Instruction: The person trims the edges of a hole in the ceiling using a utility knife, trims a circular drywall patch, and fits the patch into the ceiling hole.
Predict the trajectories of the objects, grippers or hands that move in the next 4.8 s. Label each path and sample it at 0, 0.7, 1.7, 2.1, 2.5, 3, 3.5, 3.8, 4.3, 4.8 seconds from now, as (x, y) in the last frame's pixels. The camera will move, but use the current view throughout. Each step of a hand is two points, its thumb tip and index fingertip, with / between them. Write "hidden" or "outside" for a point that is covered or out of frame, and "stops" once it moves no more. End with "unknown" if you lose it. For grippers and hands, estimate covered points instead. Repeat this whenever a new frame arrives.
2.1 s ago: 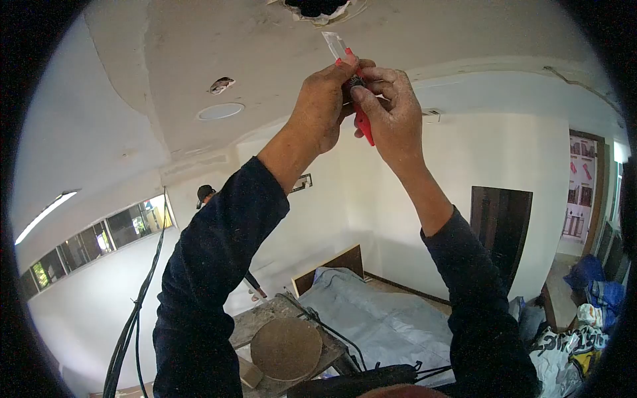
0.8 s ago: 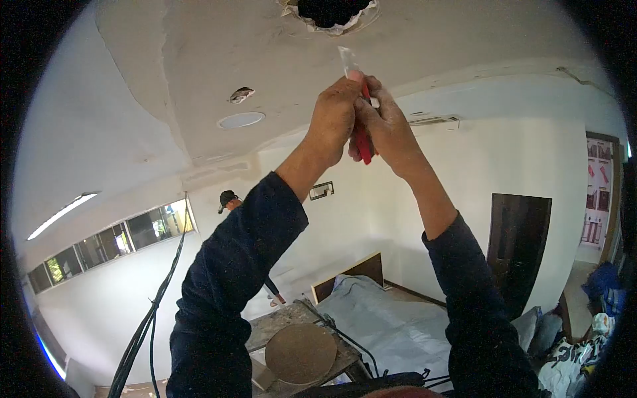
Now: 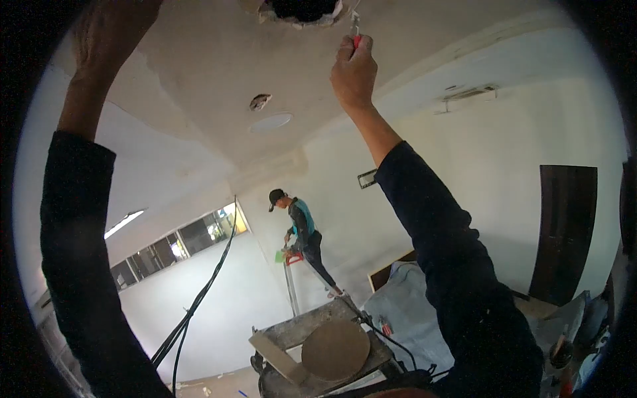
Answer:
red utility knife: (356, 43) (380, 11) (369, 17) (359, 35) (361, 41) (336, 61) (312, 69) (288, 77) (242, 75) (271, 50)
right hand: (343, 41)/(347, 45) (368, 11)/(379, 11) (355, 16)/(364, 17) (347, 30)/(354, 32) (348, 37)/(356, 40) (330, 49)/(332, 53) (314, 52)/(306, 60) (296, 53)/(292, 57) (263, 52)/(255, 56) (260, 49)/(259, 56)

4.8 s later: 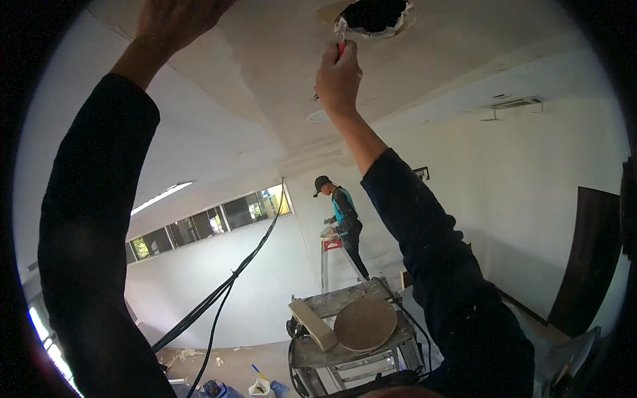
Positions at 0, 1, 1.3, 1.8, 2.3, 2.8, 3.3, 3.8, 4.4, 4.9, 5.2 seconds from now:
red utility knife: (340, 50) (395, 59) (364, 44) (398, 47) (465, 205) (536, 308) (523, 344) (511, 346) (509, 357) (510, 226) (461, 89)
right hand: (331, 48)/(330, 53) (389, 56)/(395, 53) (359, 48)/(367, 43) (390, 47)/(396, 42) (455, 196)/(460, 195) (531, 301)/(531, 304) (520, 336)/(520, 341) (508, 339)/(506, 345) (505, 350)/(504, 355) (502, 229)/(505, 219) (447, 82)/(448, 83)

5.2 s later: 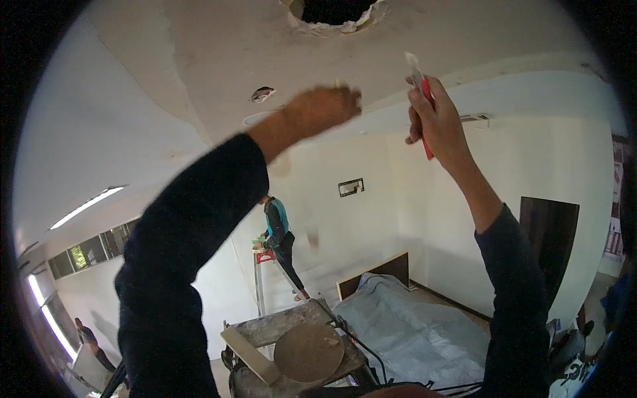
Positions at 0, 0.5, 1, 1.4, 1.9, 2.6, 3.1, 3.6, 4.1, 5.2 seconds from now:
red utility knife: (424, 99) (354, 57) (371, 43) (362, 47) (362, 43) (321, 50) (323, 45) (331, 48) (328, 47) (410, 113)
left hand: (341, 111)/(350, 105) (311, 130)/(310, 124) (321, 34)/(320, 19) (322, 24)/(315, 22) (313, 28)/(309, 25) (319, 39)/(311, 56) (322, 35)/(314, 55) (333, 47)/(322, 60) (324, 46)/(319, 52) (356, 19)/(360, 9)
right hand: (410, 91)/(409, 92) (334, 45)/(333, 54) (360, 52)/(376, 47) (354, 59)/(373, 48) (359, 60)/(372, 47) (313, 61)/(327, 52) (318, 62)/(329, 38) (324, 64)/(340, 47) (320, 61)/(335, 45) (402, 118)/(408, 111)

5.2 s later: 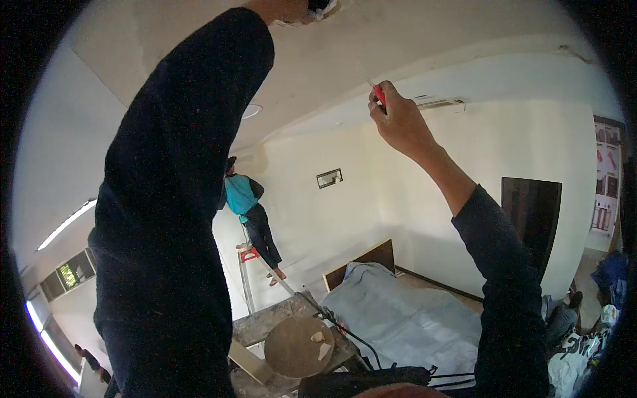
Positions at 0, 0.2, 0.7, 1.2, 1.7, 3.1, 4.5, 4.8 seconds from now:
red utility knife: (380, 97) (372, 89) (388, 59) (434, 83) (439, 84) (450, 95) (347, 24) (337, 30)
left hand: (322, 6)/outside outside (342, 61)/(329, 55) (341, 8)/outside outside/(333, 2) outside outside outside
right hand: (372, 102)/(378, 95) (366, 94)/(372, 86) (377, 63)/(384, 58) (424, 86)/(428, 86) (429, 88)/(432, 86) (437, 98)/(441, 91) (328, 9)/(338, 13) (324, 12)/(320, 19)

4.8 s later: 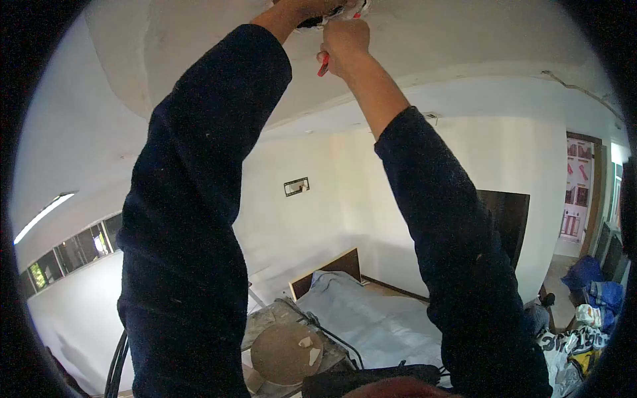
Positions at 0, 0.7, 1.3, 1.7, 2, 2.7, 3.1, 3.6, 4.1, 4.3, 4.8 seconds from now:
red utility knife: (340, 42) (318, 56) (313, 52) (296, 48) (307, 51) (352, 287) (320, 352) (353, 258) (373, 149) (385, 72) (384, 30)
circular drywall patch: (287, 353) (287, 353) (287, 353) (287, 353) (287, 353) (287, 353) (281, 350) (258, 217) (321, 124) (335, 44) (329, 5)
left hand: (352, 2)/(350, 4) outside (347, 204)/(343, 197) (365, 294)/(365, 289) (368, 316)/(376, 307) (283, 321)/(288, 301) (272, 336)/(265, 323) (247, 239)/(251, 235) (285, 158)/(272, 126) (317, 46)/(293, 58) outside/(308, 9)
right hand: (331, 23)/(327, 29) (314, 33)/(314, 40) (297, 40)/(307, 45) (284, 48)/(300, 43) (299, 55)/(308, 46) (347, 298)/(340, 291) (321, 360)/(305, 348) (342, 238)/(332, 248) (346, 136)/(352, 137) (358, 62)/(366, 63) (352, 18)/(375, 22)

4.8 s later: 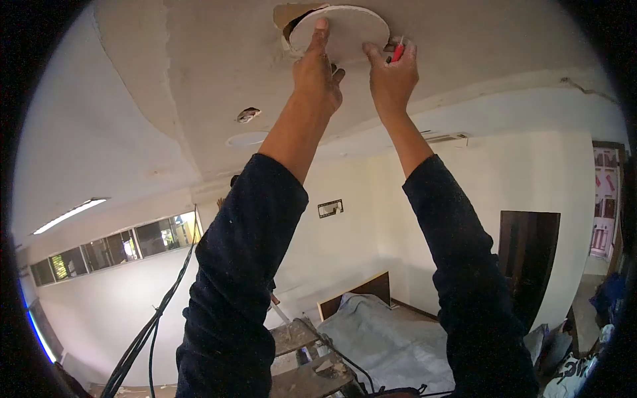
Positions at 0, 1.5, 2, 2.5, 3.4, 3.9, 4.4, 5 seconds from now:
red utility knife: (397, 54) (387, 54) (390, 75) (393, 73) (398, 72) (330, 100) (287, 81) (287, 84)
circular drywall patch: (339, 34) (333, 34) (330, 36) (323, 39) (327, 41) (310, 239) (321, 309) (325, 309)
left hand: (325, 21)/(322, 37) (321, 11)/(318, 29) (324, 9)/(316, 16) (334, 6)/(292, 54) (342, 46)/(305, 69) (314, 239)/(301, 227) (321, 314)/(310, 299) (322, 313)/(313, 301)
right hand: (365, 44)/(388, 46) (359, 44)/(376, 48) (371, 54)/(373, 54) (367, 55)/(368, 56) (372, 54)/(380, 52) (309, 88)/(317, 94) (273, 66)/(278, 71) (267, 71)/(273, 79)

